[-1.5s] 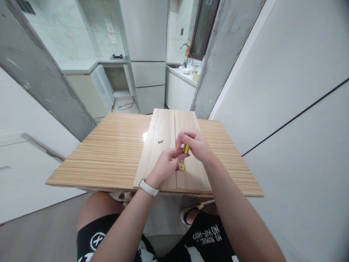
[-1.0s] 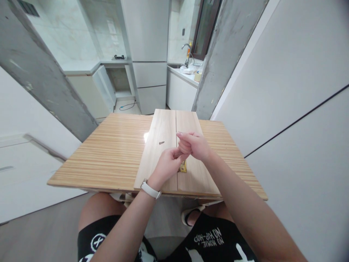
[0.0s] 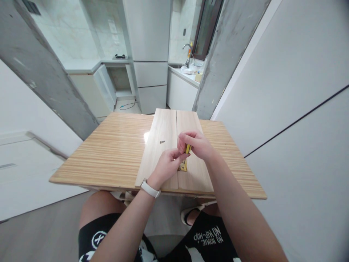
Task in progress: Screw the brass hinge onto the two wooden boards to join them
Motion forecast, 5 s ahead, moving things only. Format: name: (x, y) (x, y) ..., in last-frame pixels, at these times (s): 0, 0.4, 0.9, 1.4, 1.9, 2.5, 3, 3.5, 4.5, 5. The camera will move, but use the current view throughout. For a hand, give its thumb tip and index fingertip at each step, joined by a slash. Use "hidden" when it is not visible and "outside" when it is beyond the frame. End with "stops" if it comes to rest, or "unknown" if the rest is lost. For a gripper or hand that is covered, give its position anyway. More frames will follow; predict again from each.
right hand: (178, 137)/(183, 152) (171, 137)/(188, 149) (185, 127)/(189, 147) (182, 131)/(184, 149) (175, 132)/(189, 147) (190, 129)/(188, 149) (174, 143)/(189, 154) (182, 128)/(188, 147) (173, 134)/(187, 147) (188, 128)/(188, 148)

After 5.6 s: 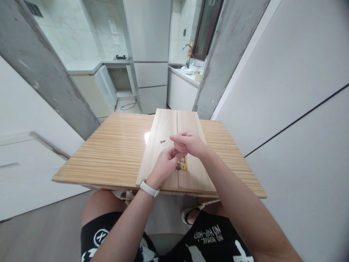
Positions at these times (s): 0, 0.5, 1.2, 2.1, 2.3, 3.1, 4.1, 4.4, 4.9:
yellow and black screwdriver: hidden (185, 146) (190, 146) (207, 156) (206, 169) (195, 185) (196, 190) (196, 190) (207, 159)
small dark screw: (163, 142) (163, 142) (163, 142) (162, 141) (162, 142) hidden hidden hidden (175, 163)
left hand: (186, 152)/(188, 152) (186, 153)/(187, 151) (186, 154)/(188, 151) (162, 143)/(162, 143) (162, 142)/(163, 144) (170, 162)/(174, 165) (172, 163)/(174, 168) (173, 162)/(176, 166) (173, 164)/(177, 160)
right hand: (170, 136)/(185, 148) (172, 136)/(180, 146) (186, 126)/(189, 140) (194, 148)/(200, 160) (194, 163)/(200, 170) (187, 187)/(186, 176) (188, 187)/(186, 177) (188, 187)/(185, 177) (209, 139)/(208, 159)

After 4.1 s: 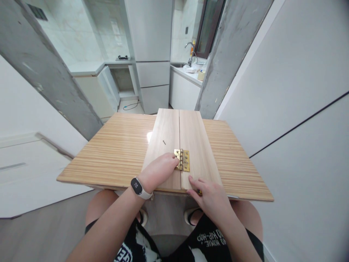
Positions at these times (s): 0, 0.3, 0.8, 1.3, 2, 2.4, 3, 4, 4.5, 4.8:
yellow and black screwdriver: (199, 192) (199, 192) (211, 162) (183, 159) (202, 147) (199, 150) (184, 151) (176, 149) stops
left hand: (175, 164)/(177, 169) (175, 164)/(178, 168) (176, 166)/(180, 161) stops
right hand: (191, 189)/(189, 179) (191, 189)/(188, 179) (213, 141)/(213, 161) (179, 173)/(177, 151) (186, 149)/(188, 141) (206, 125)/(202, 146) (191, 125)/(188, 146) (171, 137)/(172, 142) (173, 142)/(177, 141) (180, 139)/(174, 141)

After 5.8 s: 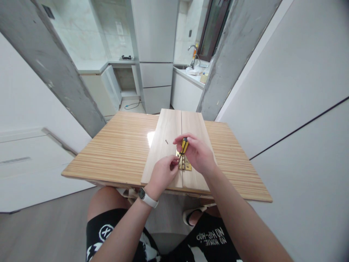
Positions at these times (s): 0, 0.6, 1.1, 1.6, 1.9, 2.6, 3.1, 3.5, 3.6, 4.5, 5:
left hand: (177, 165)/(181, 162) (178, 165)/(182, 163) (177, 165)/(182, 162) (177, 166)/(182, 162) (177, 165)/(182, 163) (177, 166)/(181, 162) (177, 166)/(181, 162) (177, 166)/(181, 162) (177, 165)/(181, 161) (184, 153)/(184, 150) (183, 152)/(188, 149)
right hand: (187, 138)/(179, 140) (183, 140)/(179, 142) (183, 142)/(182, 142) (183, 140)/(181, 142) (185, 140)/(179, 141) (182, 144)/(183, 143) (182, 144)/(184, 144) (183, 144)/(180, 142) (182, 145)/(181, 142) (177, 138)/(188, 149) (187, 145)/(180, 151)

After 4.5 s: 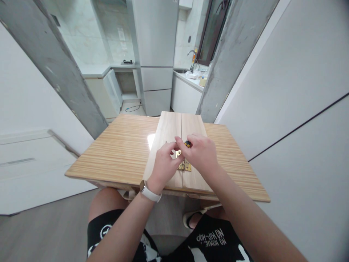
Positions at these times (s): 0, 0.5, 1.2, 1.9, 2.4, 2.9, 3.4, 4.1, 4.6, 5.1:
right hand: (177, 138)/(188, 149) (187, 146)/(180, 151) (179, 144)/(190, 150) (189, 147)/(182, 151) (181, 145)/(191, 149) (182, 148)/(181, 144) (188, 148)/(184, 150) (178, 144)/(191, 152) (189, 149)/(180, 152) (185, 148)/(187, 151)

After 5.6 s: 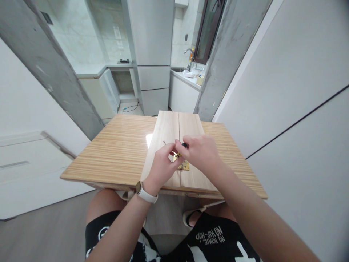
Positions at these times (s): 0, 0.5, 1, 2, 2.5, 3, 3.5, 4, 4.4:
right hand: (177, 141)/(187, 150) (184, 147)/(175, 150) (185, 147)/(182, 149) (175, 146)/(182, 147) (184, 147)/(178, 150) (184, 146)/(186, 150) (178, 146)/(187, 149) (181, 143)/(181, 146) (170, 135)/(174, 145)

